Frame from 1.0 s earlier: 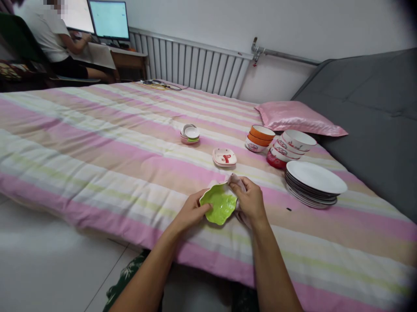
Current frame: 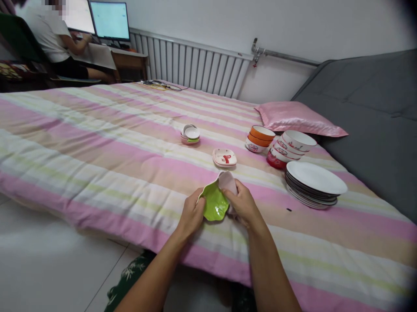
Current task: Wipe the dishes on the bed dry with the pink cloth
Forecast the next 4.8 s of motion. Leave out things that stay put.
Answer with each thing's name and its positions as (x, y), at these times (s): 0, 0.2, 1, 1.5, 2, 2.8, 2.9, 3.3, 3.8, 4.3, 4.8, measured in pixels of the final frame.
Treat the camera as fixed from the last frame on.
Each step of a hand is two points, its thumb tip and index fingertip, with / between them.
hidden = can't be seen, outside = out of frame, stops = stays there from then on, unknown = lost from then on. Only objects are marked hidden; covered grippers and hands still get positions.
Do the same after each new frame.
green and white leaf-shaped dish: (216, 200) (212, 194) (208, 185) (213, 192) (219, 197) (217, 202) (217, 202) (216, 201) (217, 202) (212, 194) (211, 194)
pink cloth: (229, 189) (224, 186) (226, 195) (232, 197) (233, 192) (232, 201) (231, 201) (230, 199) (233, 197) (236, 194) (240, 194)
left hand: (204, 198)/(214, 193) (201, 195)/(209, 185) (199, 194)/(201, 180) (204, 195)/(212, 182) (209, 200)/(219, 184) (206, 203)/(217, 194) (206, 202)/(217, 196) (206, 201)/(214, 203) (205, 203)/(213, 205) (200, 198)/(201, 201) (199, 198)/(204, 201)
right hand: (224, 189)/(222, 182) (220, 191)/(219, 184) (212, 191)/(212, 192) (220, 182)/(222, 186) (232, 178)/(229, 181) (224, 186)/(229, 185) (223, 189)/(228, 185) (221, 189)/(228, 189) (230, 179)/(231, 190) (247, 177)/(239, 174) (254, 172)/(261, 180)

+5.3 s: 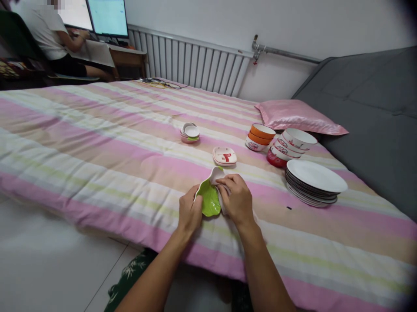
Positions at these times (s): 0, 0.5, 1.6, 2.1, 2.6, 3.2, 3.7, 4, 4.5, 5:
green and white leaf-shaped dish: (210, 194) (206, 189) (202, 186) (202, 186) (205, 187) (205, 186) (206, 186) (204, 184) (203, 183) (198, 182)
pink cloth: (226, 199) (239, 192) (236, 196) (226, 198) (233, 200) (241, 197) (237, 199) (225, 197) stops
left hand: (200, 197)/(209, 192) (196, 196)/(201, 198) (192, 193)/(196, 194) (192, 193)/(196, 195) (194, 194)/(195, 191) (201, 194)/(207, 184) (199, 194)/(201, 187) (199, 194)/(200, 181) (198, 194)/(200, 185) (194, 193)/(195, 182)
right hand: (222, 185)/(216, 181) (211, 195)/(206, 194) (246, 174)/(244, 175) (227, 190)/(232, 199) (234, 180)/(229, 187) (250, 171)/(235, 171) (243, 172)/(233, 176) (229, 179)/(222, 189) (214, 189)/(221, 183) (210, 194)/(210, 193)

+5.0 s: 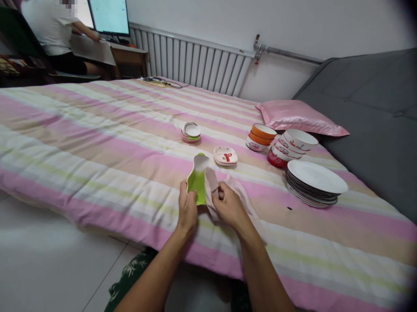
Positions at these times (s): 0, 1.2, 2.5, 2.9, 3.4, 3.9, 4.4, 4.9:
green and white leaf-shaped dish: (199, 181) (204, 183) (189, 179) (208, 178) (209, 192) (206, 181) (212, 190) (212, 186)
pink cloth: (228, 196) (237, 202) hidden (225, 213) (230, 215) (225, 209) (231, 211) (230, 213)
left hand: (195, 192)/(197, 182) (198, 194)/(200, 182) (187, 194)/(185, 182) (203, 191)/(202, 178) (203, 193)/(205, 187) (203, 189)/(203, 184) (211, 196)/(212, 189) (210, 193)/(209, 183)
right hand: (211, 193)/(211, 193) (216, 184)/(216, 188) unknown

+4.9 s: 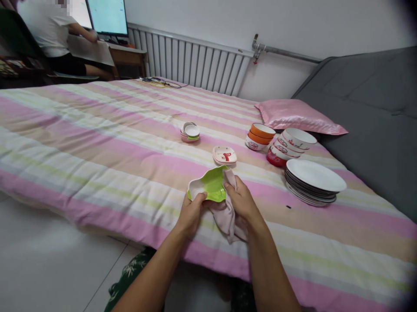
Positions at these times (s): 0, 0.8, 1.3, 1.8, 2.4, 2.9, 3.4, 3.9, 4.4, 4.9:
green and white leaf-shaped dish: (210, 185) (220, 194) (210, 186) (210, 185) (217, 191) (204, 181) (204, 178) (205, 177) (204, 184) (202, 181)
pink cloth: (229, 212) (236, 211) (229, 199) (230, 201) (231, 205) (241, 204) (238, 199) (233, 194) (239, 198) (234, 195)
left hand: (208, 192)/(208, 182) (217, 196)/(221, 197) (209, 194)/(212, 193) (209, 193)/(212, 187) (214, 197)/(218, 193) (204, 191)/(206, 189) (201, 188)/(201, 188) (200, 186)/(200, 190) (205, 187)/(206, 191) (199, 185)/(201, 191)
right hand: (225, 182)/(223, 179) (235, 175)/(234, 187) (220, 183)/(219, 178) unknown

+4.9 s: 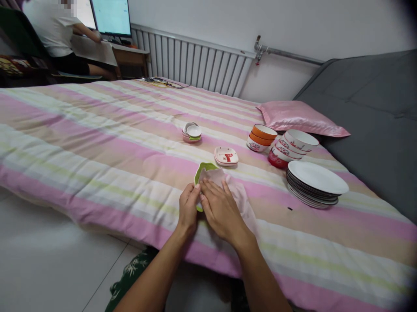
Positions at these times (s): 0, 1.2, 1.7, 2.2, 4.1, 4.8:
green and white leaf-shaped dish: (204, 181) (201, 178) (202, 177) (211, 176) (222, 195) (197, 175)
pink cloth: (237, 196) (226, 190) (224, 202) (238, 206) (234, 214) (223, 206)
left hand: (201, 186)/(203, 191) (193, 182)/(192, 194) (195, 184)/(196, 189) (209, 189)/(207, 183) (219, 208)/(226, 223) (200, 189)/(204, 191)
right hand: (203, 196)/(198, 182) (211, 210)/(194, 204) (208, 190)/(210, 196) (215, 184)/(216, 188) (230, 181)/(213, 197) (231, 187)/(229, 183)

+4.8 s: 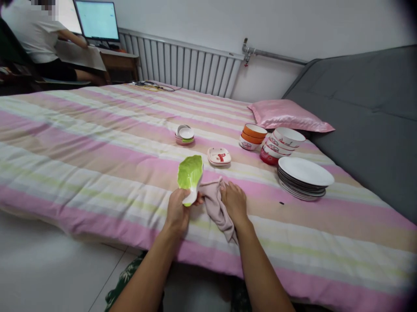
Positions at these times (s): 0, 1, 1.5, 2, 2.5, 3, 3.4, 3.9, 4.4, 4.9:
green and white leaf-shaped dish: (190, 178) (256, 178) (272, 180) (268, 182) stops
pink cloth: (217, 206) (215, 198) stops
small square dish with red print: (219, 156) (219, 156) (219, 156) (219, 156) (219, 156) (220, 154) (198, 155) (172, 188) stops
left hand: (193, 191)/(196, 193) (273, 190)/(267, 190) (277, 179)/(273, 181) (267, 166)/(254, 164) (226, 166)/(221, 161) (226, 162)/(221, 165) (203, 168)/(198, 169) (170, 211)/(176, 203) (167, 212)/(175, 204) (166, 212)/(175, 203)

